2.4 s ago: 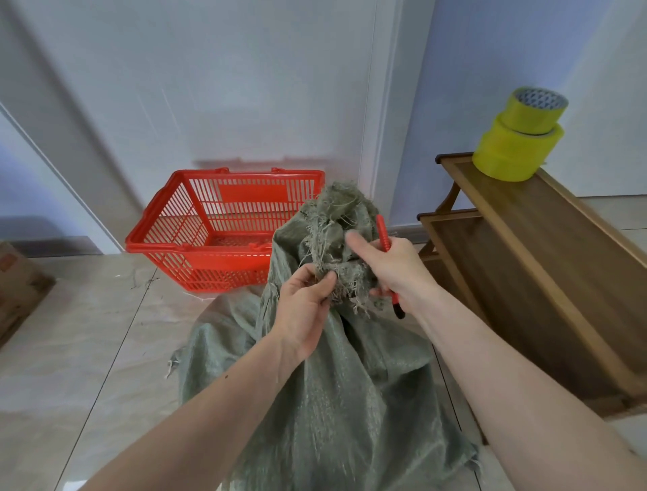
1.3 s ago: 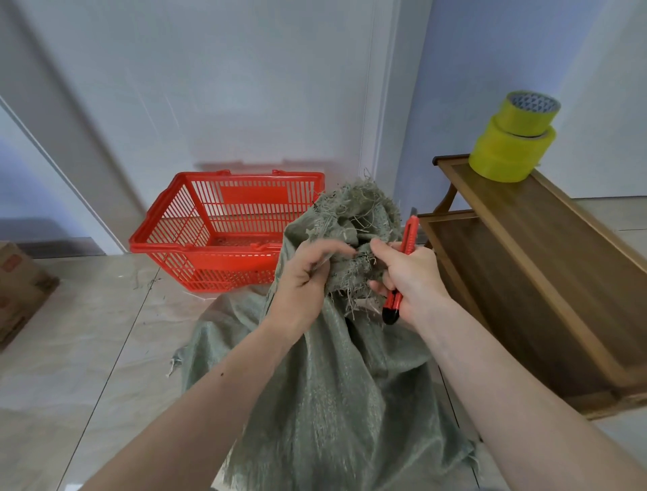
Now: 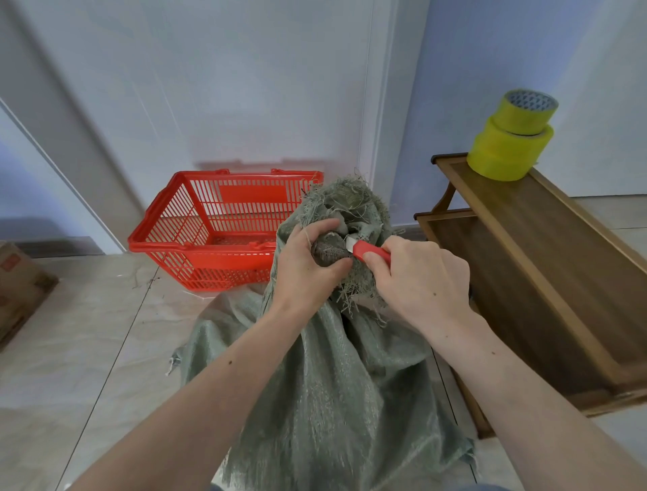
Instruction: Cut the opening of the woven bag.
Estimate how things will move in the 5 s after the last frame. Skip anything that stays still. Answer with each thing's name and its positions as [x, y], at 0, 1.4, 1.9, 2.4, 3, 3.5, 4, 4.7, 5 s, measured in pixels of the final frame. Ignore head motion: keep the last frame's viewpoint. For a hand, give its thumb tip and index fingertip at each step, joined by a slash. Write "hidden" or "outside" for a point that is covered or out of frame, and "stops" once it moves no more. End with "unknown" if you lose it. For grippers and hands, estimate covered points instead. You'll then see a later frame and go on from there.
green woven sack: [332, 354] [331, 359] [327, 375] [320, 364] [320, 362] [319, 368] [316, 369] [313, 349] [311, 351]
red utility knife: [399, 263] [395, 257] [421, 225] [396, 269] [410, 273] [375, 256] [359, 225] [428, 224] [405, 226]
left hand: [349, 261]/[344, 221] [346, 259]/[353, 259] [314, 318]/[307, 322] [320, 285]/[313, 234] [257, 248]/[258, 238] [260, 239]/[271, 239] [317, 246]/[293, 203] [218, 215]/[239, 212] [262, 237]/[257, 233]
right hand: [363, 244]/[382, 246] [371, 240]/[381, 238] [380, 218]/[397, 234] [340, 252]/[374, 283] [366, 276]/[392, 261] [327, 248]/[357, 246] [319, 243]/[333, 217] [380, 238]/[395, 220] [373, 243]/[382, 229]

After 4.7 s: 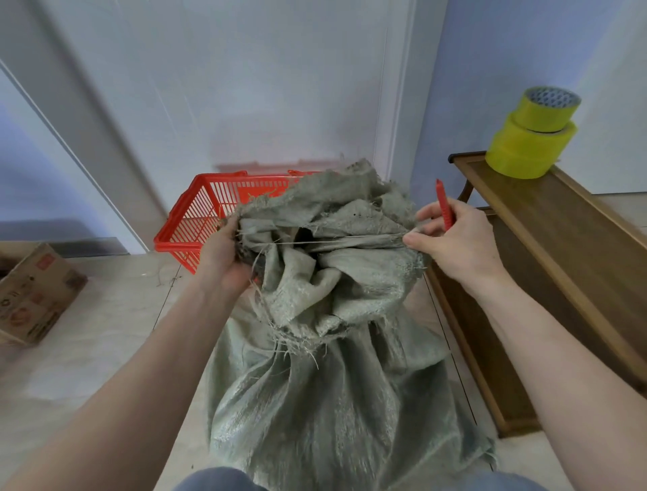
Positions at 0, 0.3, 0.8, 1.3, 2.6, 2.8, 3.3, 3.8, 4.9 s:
red utility knife: [449, 223] [426, 225] [362, 233] [390, 214] [421, 239] [420, 236] [418, 235] [413, 232] [406, 221]
left hand: [243, 215]/[262, 213] [287, 236]/[280, 233] [289, 232]/[268, 229] [329, 234]/[334, 205] [346, 225]/[339, 229] [348, 228]/[342, 232] [348, 229]/[342, 231] [348, 219]/[338, 233] [317, 275]/[313, 291]
right hand: [401, 236]/[415, 219] [394, 242]/[402, 228] [329, 239]/[338, 240] [349, 223]/[354, 224] [374, 229]/[395, 233] [374, 226]/[397, 232] [370, 224]/[397, 233] [367, 218]/[395, 228] [369, 207]/[386, 225]

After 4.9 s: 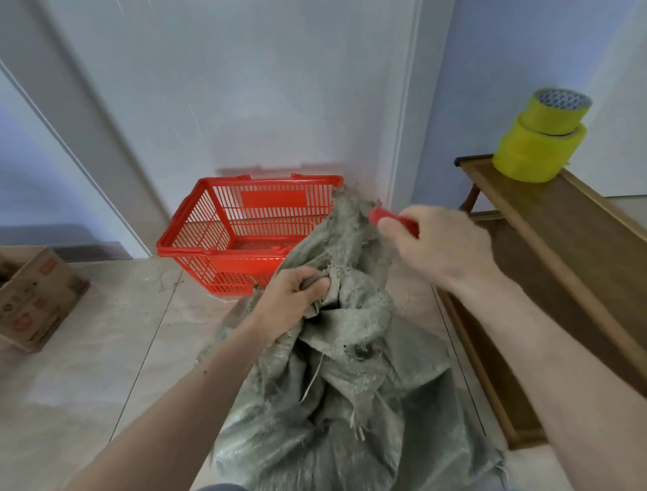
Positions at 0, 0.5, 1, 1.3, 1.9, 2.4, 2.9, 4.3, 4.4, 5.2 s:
green woven sack: [344, 364] [334, 358] [336, 356] [334, 354] [337, 353] stops
red utility knife: [414, 228] [413, 250] [370, 244] [365, 241] [387, 219] [403, 220] [414, 244] stops
left hand: [323, 283]/[318, 299] [256, 236]/[268, 255] [244, 240]/[258, 247] [241, 246]/[242, 237] [326, 240]/[329, 211] [334, 257]/[336, 258] [339, 243]/[336, 248] [349, 243]/[346, 230] [351, 235]/[349, 224] [358, 235]/[349, 244]
right hand: [376, 213]/[394, 232] [380, 268]/[392, 266] [327, 259]/[346, 219] [336, 255]/[362, 254] [345, 241]/[355, 221] [365, 239]/[376, 223] [367, 238]/[387, 227] [364, 237]/[392, 230] stops

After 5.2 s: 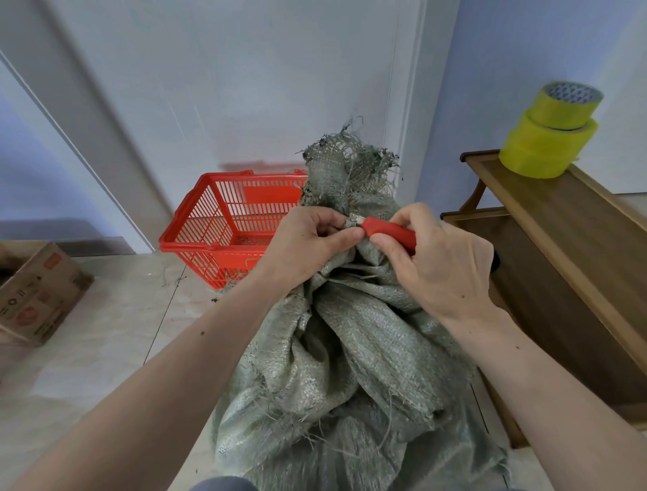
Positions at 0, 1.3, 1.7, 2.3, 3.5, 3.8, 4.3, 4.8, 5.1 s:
green woven sack: [344, 349] [338, 358] [338, 360] [339, 360] [340, 384] [342, 376] [338, 365] [338, 359] [338, 357]
red utility knife: [417, 240] [385, 249] [394, 241] [403, 265] [453, 218] [381, 264] [442, 257] [364, 220] [363, 205]
left hand: [361, 231]/[352, 239] [304, 255]/[307, 258] [319, 253]/[322, 252] [331, 248]/[330, 250] [309, 292]/[300, 296] [321, 260]/[310, 267] [235, 230]/[228, 243] [253, 223]/[247, 234] [323, 238]/[296, 195]
right hand: [370, 232]/[397, 228] [346, 265]/[374, 261] [346, 242]/[375, 242] [350, 249]/[374, 238] [420, 193]/[444, 197] [337, 279]/[367, 270] [408, 274]/[422, 264] [325, 226]/[340, 222] [326, 201]/[327, 200]

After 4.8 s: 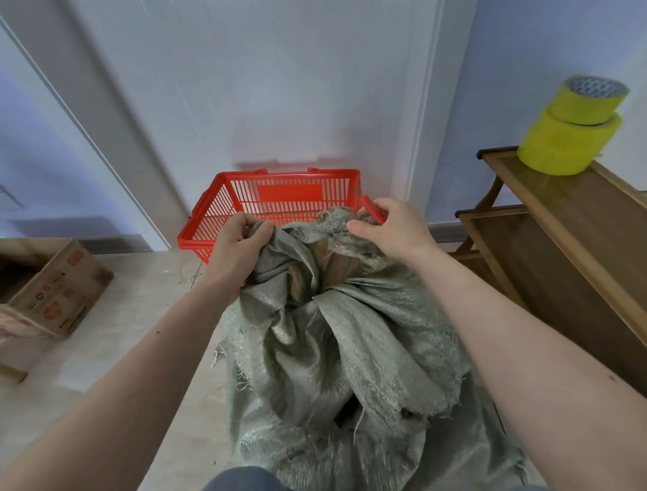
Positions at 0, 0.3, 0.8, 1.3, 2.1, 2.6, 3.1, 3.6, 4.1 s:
red utility knife: [382, 218] [381, 203] [395, 227] [434, 233] [443, 238] [433, 220] [449, 246] stops
left hand: [272, 221]/[266, 231] [342, 235]/[315, 192] [332, 215]/[342, 231] [316, 223]/[327, 217] [340, 228]/[336, 228] [355, 215]/[357, 233] [357, 205]/[363, 226] [351, 217]/[370, 195] [371, 242]/[379, 232]
right hand: [343, 223]/[358, 219] [344, 198]/[345, 198] [340, 237]/[372, 233] [389, 220]/[406, 230] [398, 228]/[404, 235] [385, 206]/[406, 229] [379, 247]/[411, 238] [380, 239]/[412, 231] [388, 231]/[409, 220]

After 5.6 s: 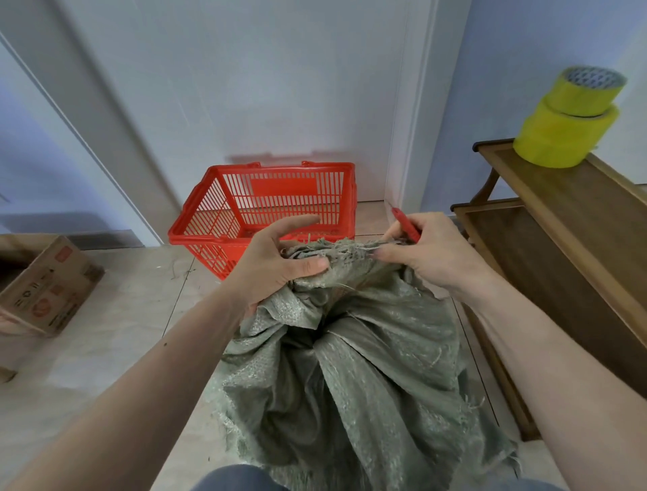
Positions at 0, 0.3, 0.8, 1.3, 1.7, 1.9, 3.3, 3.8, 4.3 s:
green woven sack: [350, 364] [349, 366] [349, 357] [349, 357] [350, 358] [351, 357] [349, 353] stops
red utility knife: [416, 236] [423, 232] [411, 220] [433, 238] [427, 238] [426, 237] [417, 224] [426, 223] [416, 217]
left hand: [335, 262]/[322, 216] [323, 281]/[329, 251] [338, 251]/[345, 215] [339, 246]/[341, 231] [347, 249]/[345, 225] [352, 253]/[335, 203] [294, 216]/[304, 211] [320, 215]/[319, 220] [348, 229]/[348, 226]
right hand: [367, 253]/[382, 251] [382, 255]/[391, 246] [361, 236]/[371, 232] [375, 221]/[386, 220] [356, 228]/[384, 212] [361, 222]/[389, 207] [369, 244]/[381, 238] [370, 238]/[373, 213] [367, 208]/[381, 229]

